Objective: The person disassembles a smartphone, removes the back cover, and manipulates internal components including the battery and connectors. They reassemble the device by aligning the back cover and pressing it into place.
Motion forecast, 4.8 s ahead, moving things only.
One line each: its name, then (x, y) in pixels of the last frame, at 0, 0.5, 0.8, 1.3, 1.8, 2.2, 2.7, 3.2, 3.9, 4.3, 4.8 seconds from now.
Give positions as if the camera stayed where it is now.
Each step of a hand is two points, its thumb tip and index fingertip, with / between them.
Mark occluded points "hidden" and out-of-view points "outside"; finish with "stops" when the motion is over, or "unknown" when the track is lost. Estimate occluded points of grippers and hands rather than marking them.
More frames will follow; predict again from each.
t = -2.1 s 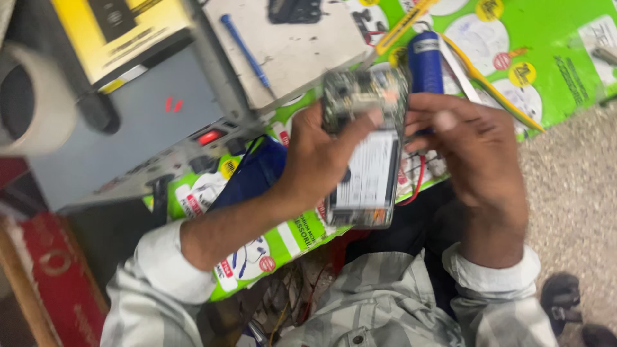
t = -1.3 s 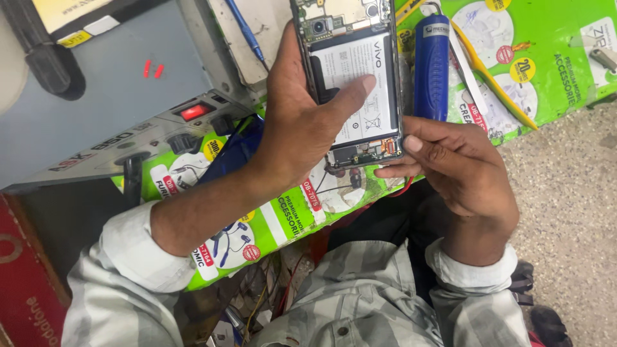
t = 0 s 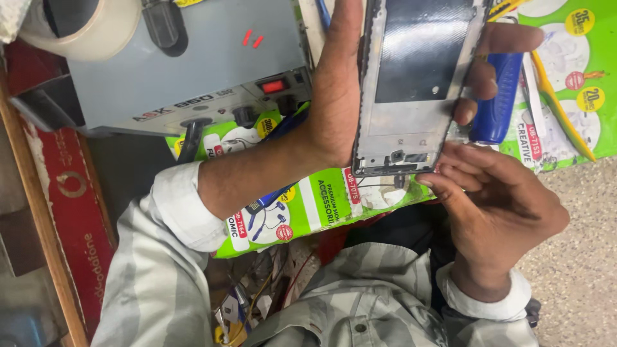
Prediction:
opened smartphone chassis: (415, 66) (458, 74) (465, 84) (491, 181) (472, 186) (468, 197) (467, 201) (469, 202) (495, 215) (514, 217) (487, 199)
left hand: outside/(477, 10) outside/(535, 55) (412, 6)/(555, 52) (519, 140)/(531, 175) (502, 141)/(489, 193) (512, 144)/(499, 202) (521, 154)/(508, 209) (512, 153)/(499, 212) (516, 149)/(535, 198) (536, 151)/(540, 206) (518, 126)/(543, 201)
right hand: (438, 168)/(467, 144) (439, 165)/(467, 143) (438, 173)/(469, 147) (589, 167)/outside (555, 151)/(588, 135) (533, 129)/(577, 128) (533, 137)/(581, 134) (528, 135)/(578, 132) outside outside (596, 183)/(587, 172)

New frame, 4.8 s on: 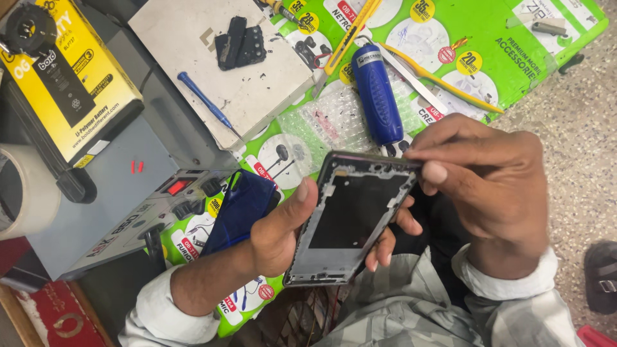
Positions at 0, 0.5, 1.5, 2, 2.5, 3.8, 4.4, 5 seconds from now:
opened smartphone chassis: (347, 224) (345, 223) (342, 225) (348, 227) (350, 230) (351, 196) (352, 191) (300, 158)
left hand: (305, 177)/(396, 203) (308, 175)/(392, 195) (305, 175)/(384, 193) (343, 183)/(396, 226) (342, 176)/(397, 218) (351, 188)/(367, 173) (355, 197)/(347, 150) (251, 115)/(329, 133)
right hand: (431, 168)/(423, 161) (417, 158)/(417, 159) (406, 152)/(403, 153) (390, 166)/(390, 157) (409, 136)/(398, 151) (384, 176)/(375, 152) (377, 188)/(376, 163) (389, 142)/(373, 129)

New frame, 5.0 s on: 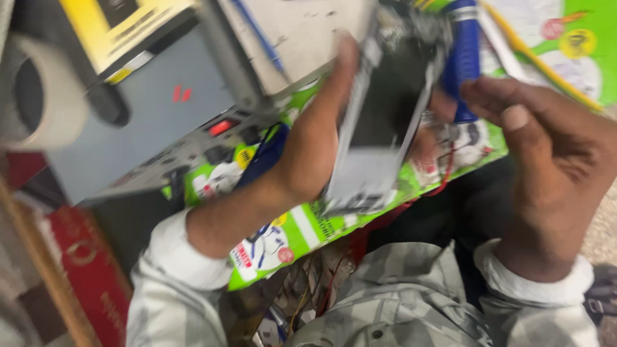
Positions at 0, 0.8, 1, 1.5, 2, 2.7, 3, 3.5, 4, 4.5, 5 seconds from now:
opened smartphone chassis: (384, 114) (366, 98) (387, 101) (353, 114) (249, 224) (294, 248) (354, 162) (357, 173) (358, 166) (256, 237) (246, 204)
left hand: (343, 44)/(424, 90) (368, 84)/(419, 76) (393, 111)/(423, 94) (372, 92)/(415, 83) (227, 270)/(262, 112) (322, 255)/(276, 207) (344, 238)/(313, 226) (384, 247)/(368, 224) (333, 256)/(319, 221) (210, 225)/(248, 169) (177, 242)/(234, 147)
right hand: (508, 117)/(484, 97) (396, 179)/(396, 173) (395, 178)/(395, 173) (387, 187)/(388, 167) (355, 205)/(357, 168) (363, 205)/(354, 182) (362, 205)/(355, 182) (362, 211)/(353, 180) (371, 195)/(366, 183) (381, 201)/(365, 186) (368, 224)/(361, 196)

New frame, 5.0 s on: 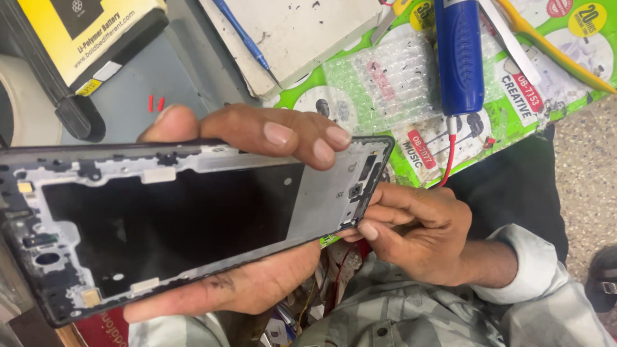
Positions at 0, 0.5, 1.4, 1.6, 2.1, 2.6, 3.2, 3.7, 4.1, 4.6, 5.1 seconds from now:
opened smartphone chassis: (227, 210) (243, 185) (255, 190) (287, 155) (340, 94) (342, 78) (350, 69) (348, 79) (339, 115) (332, 144) (339, 173)
left hand: (143, 268)/(200, 153) (113, 280)/(207, 122) (22, 260)/(299, 78) (169, 243)/(349, 86) (303, 130)/(203, 48) (336, 124)/(226, 45) (346, 115)/(233, 29) (313, 49)/outside unknown
right hand: (368, 219)/(360, 188) (368, 227)/(358, 198) (365, 225)/(360, 211) (368, 210)/(362, 200) (364, 207)/(359, 200) (360, 188)/(358, 191) (360, 187)/(357, 188) (603, 97)/outside (510, 207)/(498, 203) (360, 173)/(360, 163) (361, 156)/(369, 148)

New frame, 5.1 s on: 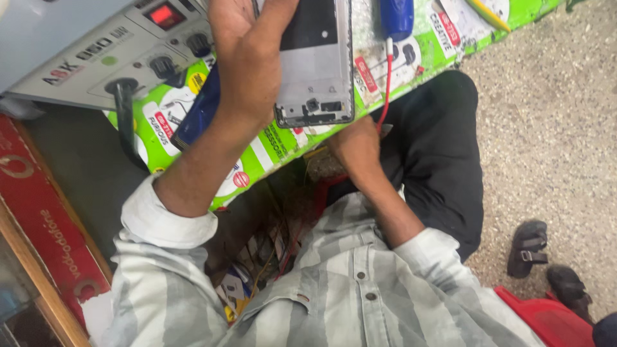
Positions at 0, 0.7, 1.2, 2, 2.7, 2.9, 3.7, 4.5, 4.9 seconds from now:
opened smartphone chassis: (310, 37) (315, 34) (309, 32) (309, 18) (325, 46) (331, 50) outside outside outside
black display panel with copper backing: hidden (346, 145) (364, 161) (432, 176) (382, 52) (377, 54) (376, 37) stops
left hand: outside outside outside outside outside outside (335, 11)/outside (326, 12)/outside (317, 8)/(362, 3)
right hand: (327, 122)/(334, 116) (365, 124)/(359, 113) (374, 164)/(360, 143) (444, 175)/(411, 125) (395, 41)/(387, 20) (390, 39)/(388, 8) (382, 52)/(398, 12) (376, 54)/(405, 16) (382, 54)/(401, 15)

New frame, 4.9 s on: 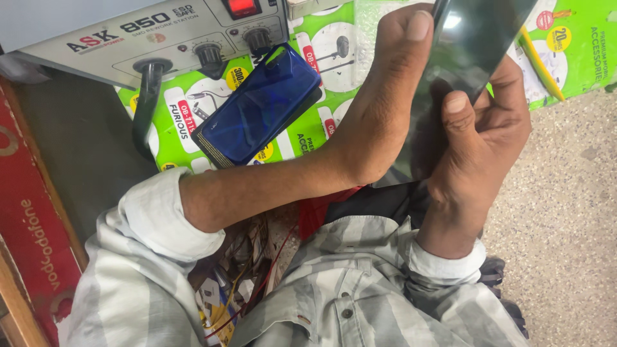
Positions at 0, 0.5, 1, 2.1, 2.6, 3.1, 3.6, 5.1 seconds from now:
opened smartphone chassis: (440, 12) (455, 3) (414, 80) (352, 89) (356, 64) (360, 52) (359, 59) (399, 28)
black display panel with copper backing: (449, 82) (460, 89) (449, 88) (378, 57) (373, 36) (376, 33) (376, 45) (429, 37)
left hand: (411, 36)/(447, 40) (424, 48)/(456, 38) (446, 84)/(453, 64) outside outside outside outside outside
right hand: (452, 98)/(475, 61) (450, 98)/(483, 63) (430, 103)/(481, 80) (382, 158)/(399, 123) (384, 151)/(414, 83) (385, 136)/(413, 86) (398, 131)/(411, 96) (422, 122)/(448, 104)

